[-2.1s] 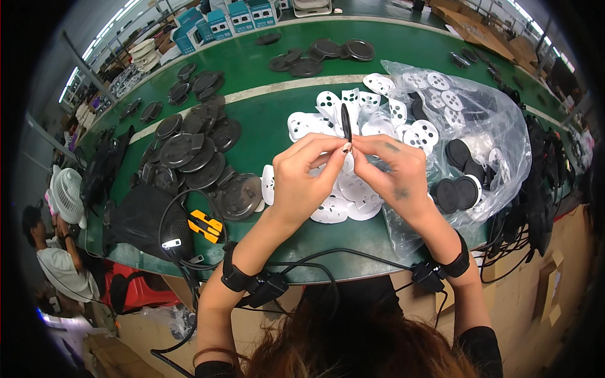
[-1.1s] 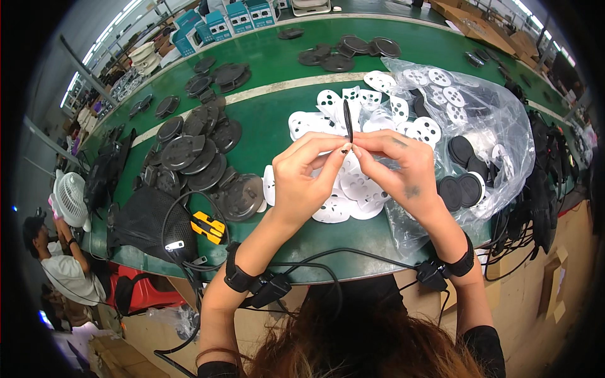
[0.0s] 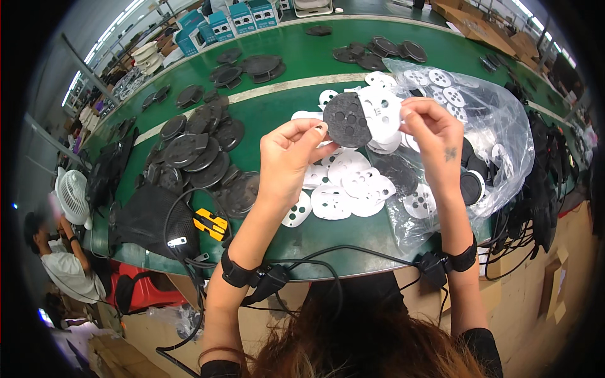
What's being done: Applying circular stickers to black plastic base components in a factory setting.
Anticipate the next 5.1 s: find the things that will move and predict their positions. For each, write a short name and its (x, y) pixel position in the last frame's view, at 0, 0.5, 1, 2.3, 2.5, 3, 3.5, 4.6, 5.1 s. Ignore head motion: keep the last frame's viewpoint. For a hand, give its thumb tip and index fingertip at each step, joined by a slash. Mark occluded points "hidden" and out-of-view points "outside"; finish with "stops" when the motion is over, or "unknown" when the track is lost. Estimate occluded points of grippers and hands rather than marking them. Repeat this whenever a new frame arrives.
black round adhesive pad: (347, 120) (344, 111) (369, 154) (353, 138) (358, 136) (343, 146) (325, 156) (323, 162) (323, 162)
smoky black plastic base: (202, 119) (202, 119) (202, 119) (202, 119) (205, 115) (315, 141) (319, 154) stops
left hand: (320, 128)/(326, 127) (310, 121)/(326, 118) (343, 149)/(357, 151) (223, 146)/(203, 131) (208, 105)/(201, 106) (282, 111)/(333, 96) (319, 161)/(328, 94) (338, 184)/(340, 104) (339, 183)/(334, 102)
right hand: (406, 112)/(403, 111) (383, 121)/(383, 102) (414, 156)/(355, 134) (396, 128)/(397, 137) (399, 131)/(397, 134) (387, 141)/(382, 141) (374, 153)/(368, 151) (371, 158)/(370, 156) (366, 161)/(366, 155)

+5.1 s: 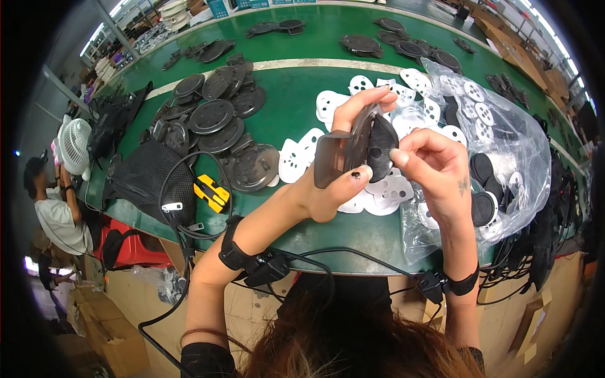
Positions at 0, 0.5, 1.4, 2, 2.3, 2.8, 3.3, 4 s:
black round adhesive pad: (381, 149) (394, 156) (378, 119) outside stops
smoky black plastic base: (362, 144) (380, 163) (376, 120) outside stops
smoky black plastic base: (361, 44) (361, 44) (361, 44) (361, 44) (361, 44) (361, 44) (433, 25) outside
left hand: (370, 175)/(376, 86) (396, 203)/(398, 120) (323, 85)/(334, 90) (325, 96)/(323, 88) (339, 114)/(337, 96) (341, 118)/(339, 102) unknown
right hand: (396, 158)/(397, 151) (362, 175)/(388, 122) (400, 118)/(388, 119) (445, 46)/(441, 43) (432, 56)/(435, 50) (438, 62)/(444, 64) (444, 73)/(452, 70) (424, 44)/(415, 36)

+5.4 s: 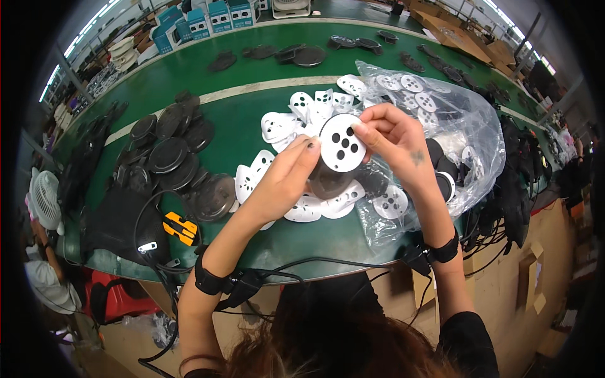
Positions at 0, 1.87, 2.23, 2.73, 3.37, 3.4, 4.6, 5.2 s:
smoky black plastic base: (330, 178) (304, 155) (340, 173) (343, 185) (333, 236) (331, 235) (307, 150) (313, 119)
black round adhesive pad: (341, 143) (336, 136) (342, 131) (342, 125) (346, 143) (347, 143) (353, 144) (376, 124)
white perforated backing paper: (343, 143) (351, 129) hidden hidden hidden hidden hidden hidden
left hand: (315, 142)/(330, 153) (320, 159)/(320, 154) (308, 143)/(324, 150) (306, 138)/(329, 155) (333, 166)/(326, 207) (334, 167)/(326, 208) (334, 161)/(315, 159) (295, 127)/(285, 93)
right hand: (359, 128)/(358, 125) (372, 134)/(371, 124) (379, 110)/(380, 91) (370, 141)/(371, 111) (352, 175)/(348, 111) (352, 174)/(347, 111) (349, 176)/(346, 115) (384, 123)/(377, 113)

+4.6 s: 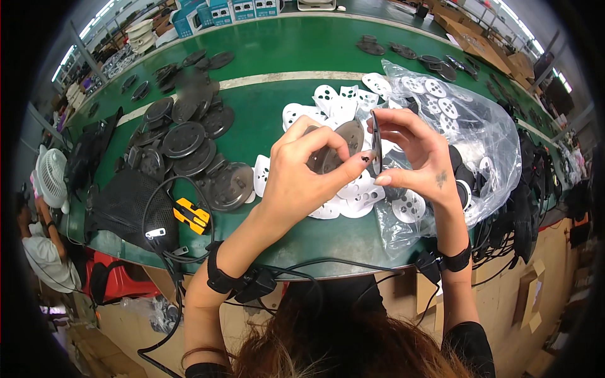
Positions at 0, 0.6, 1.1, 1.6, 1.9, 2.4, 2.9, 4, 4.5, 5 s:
smoky black plastic base: (342, 147) (348, 115) (369, 132) (369, 141) (368, 140) (371, 134) (370, 122) (377, 49) (399, 17) (399, 17)
black round adhesive pad: (376, 144) (401, 125) (399, 134) (393, 140) (389, 140) (384, 137) (378, 121) (377, 47) (399, 16) (399, 16)
smoky black plastic base: hidden hidden (313, 50) (313, 50) (313, 50) (313, 50) (313, 50) (313, 50) (313, 50) (294, 50)
left hand: (360, 160)/(341, 156) (326, 122)/(315, 85) (341, 139)/(346, 112) (342, 142)/(347, 116) (346, 144)/(349, 119) (356, 156)/(357, 120) (353, 160)/(347, 107) (322, 127)/(319, 112) (338, 158)/(341, 143) (340, 167)/(343, 153)
right hand: (375, 176)/(377, 114) (413, 126)/(405, 115) (415, 132)/(407, 122) (407, 136)/(401, 129) (405, 136)/(399, 131) (396, 136)/(395, 131) (366, 153)/(390, 114) (402, 53)/(399, 58) (339, 74)/(348, 64) (303, 72)/(315, 53)

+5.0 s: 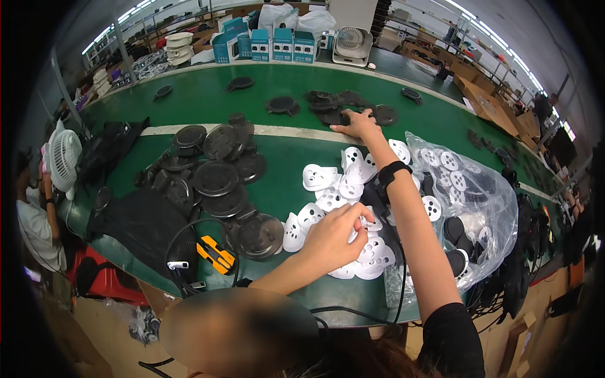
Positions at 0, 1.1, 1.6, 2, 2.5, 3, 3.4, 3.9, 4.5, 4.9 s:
smoky black plastic base: (336, 117) (238, 171) (238, 171) hidden hidden hidden hidden hidden hidden hidden
smoky black plastic base: (323, 106) (312, 118) (265, 148) (259, 164) stops
smoky black plastic base: (320, 97) (320, 97) (320, 97) (320, 97) (363, 83) (225, 128) (196, 156) (360, 163) (383, 198) (367, 223)
black round adhesive pad: hidden hidden hidden hidden hidden hidden hidden hidden (416, 207) (424, 197)
white perforated backing paper: hidden hidden hidden hidden hidden hidden hidden hidden (416, 207) (424, 197)
left hand: (361, 233)/(365, 221) (345, 229)/(350, 218) (358, 230)/(362, 218) (361, 233)/(365, 219) (361, 240)/(367, 227) (358, 230)/(362, 220) (363, 223)/(365, 218) (327, 178)/(374, 175) (349, 196)/(348, 171) (342, 188)/(359, 191)
right hand: (331, 129)/(344, 111) (304, 128)/(316, 112) (289, 130)/(285, 122) (374, 113)/(373, 87) (380, 105)/(373, 95) (278, 137)/(247, 128) (237, 155)/(230, 138) (364, 152)/(374, 135) (425, 212)/(426, 202) (422, 210)/(431, 189)

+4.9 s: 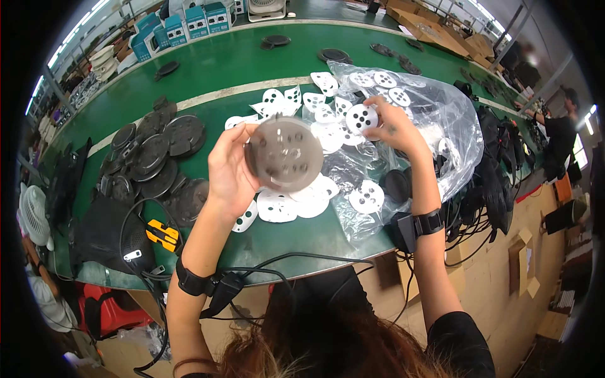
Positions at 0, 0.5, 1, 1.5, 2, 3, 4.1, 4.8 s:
smoky black plastic base: (285, 154) (280, 208) (285, 197) (286, 192) (290, 191) (286, 192) (284, 219) (272, 134)
black round adhesive pad: (361, 119) (316, 135) (299, 131) (296, 136) (294, 135) (306, 130) (331, 154) (333, 129)
white perforated backing paper: (361, 119) (316, 135) (299, 131) (296, 136) (295, 135) (330, 117) hidden hidden
left hand: (247, 126)/(269, 125) (291, 149)/(298, 140) (289, 155)/(295, 150) (292, 163)/(294, 154) (292, 164)/(294, 156) (283, 152)/(285, 145) (295, 154)/(303, 167) (255, 128)/(266, 110)
right hand: (364, 132)/(368, 109) (329, 132)/(321, 107) (310, 150)/(312, 137) (309, 162)/(310, 148) (310, 160)/(310, 145) (348, 114)/(345, 110) (372, 159)/(302, 140) (344, 121)/(344, 122)

